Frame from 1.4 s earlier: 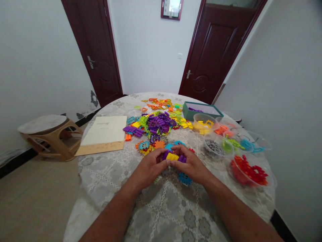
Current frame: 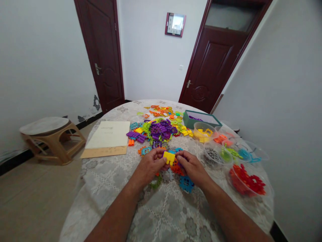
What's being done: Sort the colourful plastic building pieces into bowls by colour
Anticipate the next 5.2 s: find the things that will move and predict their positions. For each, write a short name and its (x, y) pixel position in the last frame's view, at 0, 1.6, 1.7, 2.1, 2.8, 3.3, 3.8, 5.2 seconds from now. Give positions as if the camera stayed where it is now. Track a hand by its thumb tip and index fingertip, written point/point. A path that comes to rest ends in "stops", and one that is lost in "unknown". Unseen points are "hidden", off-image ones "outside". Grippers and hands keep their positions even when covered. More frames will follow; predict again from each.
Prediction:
yellow ridged tile: (169, 158) (200, 115) (198, 114) hidden hidden hidden hidden hidden
orange square window piece: (176, 166) (176, 166) (176, 166) (176, 166) (175, 165) (179, 154) (174, 153) (212, 150)
left hand: (168, 159)/(167, 153) (164, 155)/(164, 159) (164, 155)/(164, 159) (162, 154)/(163, 158) (167, 161)/(168, 162) (169, 162)/(169, 160) (170, 160)/(167, 160) (159, 150)/(157, 148)
right hand: (177, 158)/(174, 158) (194, 115)/(196, 113) (193, 113)/(195, 111) (194, 113)/(195, 110) (177, 167)/(177, 160) (181, 158)/(179, 149) (177, 154)/(177, 151) (217, 152)/(215, 151)

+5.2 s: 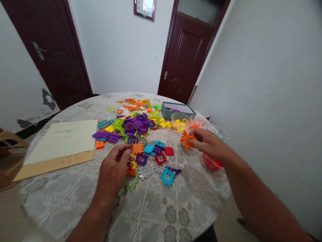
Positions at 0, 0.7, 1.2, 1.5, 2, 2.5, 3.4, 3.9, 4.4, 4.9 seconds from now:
solid red square piece: (169, 151) (169, 151) (169, 151) (168, 151) (173, 151) (164, 155) (167, 155) (224, 142) hidden hidden
red square frame piece: (160, 159) (160, 159) (160, 159) (160, 159) (160, 159) (161, 158) (163, 157) (221, 144) hidden hidden
left hand: (132, 150)/(131, 147) (132, 149)/(129, 148) (132, 151)/(132, 148) (132, 151)/(132, 148) (134, 151)/(134, 149) (135, 151)/(134, 149) (134, 152)/(134, 149) (135, 151)/(134, 149) (134, 151)/(133, 149) (125, 150)/(122, 144)
right hand: (191, 141)/(189, 140) (204, 118)/(205, 117) (177, 151)/(173, 148) (170, 155)/(167, 148) (169, 154)/(171, 152) (162, 159)/(164, 155) (166, 159)/(165, 155) (221, 145)/(221, 138) (226, 143)/(222, 140) (171, 188)/(165, 164)

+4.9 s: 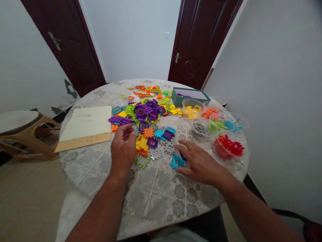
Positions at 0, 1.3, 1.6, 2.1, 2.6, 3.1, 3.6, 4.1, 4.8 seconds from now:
blue square window piece: (177, 162) (178, 133) (176, 133) (152, 143) (145, 138) (144, 137) (146, 140) (143, 136) (147, 139)
blue square frame piece: (171, 130) (171, 130) (171, 130) (171, 130) (168, 129) (166, 127) (149, 140) (145, 136) (148, 139)
solid blue square piece: (159, 134) (159, 134) (159, 134) (159, 134) (159, 134) (159, 134) (159, 128) (160, 129) (147, 137)
solid orange square piece: (148, 132) (156, 134) stops
left hand: (135, 133)/(133, 127) (156, 143)/(156, 134) (145, 139)/(148, 135) (150, 139)/(150, 138) (144, 135)/(143, 131) (146, 137)/(145, 130) (148, 141)/(147, 131) (144, 140)/(141, 129) (150, 141)/(147, 129)
right hand: (180, 169)/(174, 148) (177, 136)/(177, 125) (179, 135)/(176, 126) (158, 135)/(153, 133) (171, 130)/(169, 126) (171, 126)/(169, 124) (164, 133)/(160, 128) (165, 132)/(164, 128) (154, 146)/(151, 135)

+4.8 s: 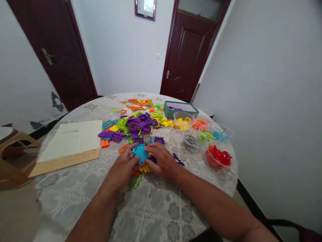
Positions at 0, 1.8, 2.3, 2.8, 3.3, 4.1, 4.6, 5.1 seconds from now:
purple triangle piece: (178, 159) (178, 159) (178, 159) (179, 157) (148, 154) (137, 148) (137, 149) hidden
solid purple square piece: (159, 141) (159, 141) (159, 141) (159, 141) (159, 141) (162, 143) (163, 143) (140, 152)
right hand: (148, 161)/(145, 150) (233, 128)/(228, 125) (178, 164)/(175, 157) (177, 162)/(176, 155) (149, 157)/(150, 156) (162, 144)/(160, 139) (165, 139)/(164, 138) (148, 154)/(145, 146)

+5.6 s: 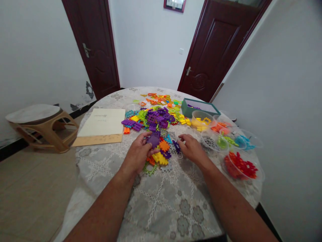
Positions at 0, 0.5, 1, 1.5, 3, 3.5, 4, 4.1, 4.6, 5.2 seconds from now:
solid purple square piece: (153, 141) (153, 139) (159, 144) (157, 145) (170, 147) (199, 116) hidden hidden hidden hidden
lime green arch piece: (150, 168) (150, 168) (150, 168) (150, 168) (150, 168) (150, 168) (150, 168) (150, 168) (147, 170) (163, 152)
left hand: (155, 145)/(153, 133) (154, 146)/(152, 133) (159, 152)/(159, 136) (162, 150)/(160, 136) (166, 150)/(161, 133) (146, 135)/(145, 134) (144, 135)/(144, 135) (144, 135)/(144, 134) (126, 130)/(125, 125) (148, 150)/(152, 143)
right hand: (178, 141)/(178, 138) (178, 145)/(175, 143) (164, 147)/(164, 141) (162, 149)/(161, 142) (172, 152)/(168, 148) (200, 119)/(198, 118) unknown

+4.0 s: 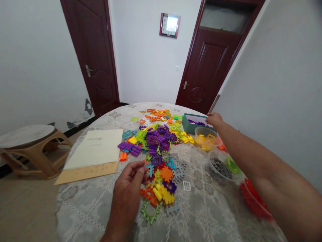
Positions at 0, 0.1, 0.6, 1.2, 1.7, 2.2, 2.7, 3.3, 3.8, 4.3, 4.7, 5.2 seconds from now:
solid yellow square piece: (167, 195) (167, 195) hidden hidden hidden hidden hidden (181, 166) (181, 168) (180, 169) (180, 167) (157, 174)
yellow ridged tile: (157, 194) (157, 194) (158, 195) hidden hidden hidden (177, 171) (175, 177) stops
solid orange square piece: (167, 174) (167, 174) hidden hidden hidden (191, 156) stops
lime green arch piece: (150, 211) (150, 211) (149, 215) (168, 185) (178, 168) (179, 163) hidden hidden hidden hidden hidden (180, 168)
left hand: (144, 168)/(144, 165) (144, 168)/(144, 165) (122, 168)/(121, 160) (149, 184)/(154, 173) (162, 194)/(169, 181) (165, 191)/(170, 181) (164, 190)/(168, 181) (163, 189)/(167, 178) (164, 189)/(166, 178) (164, 188)/(167, 179) (165, 185)/(167, 172) (161, 177)/(159, 176)

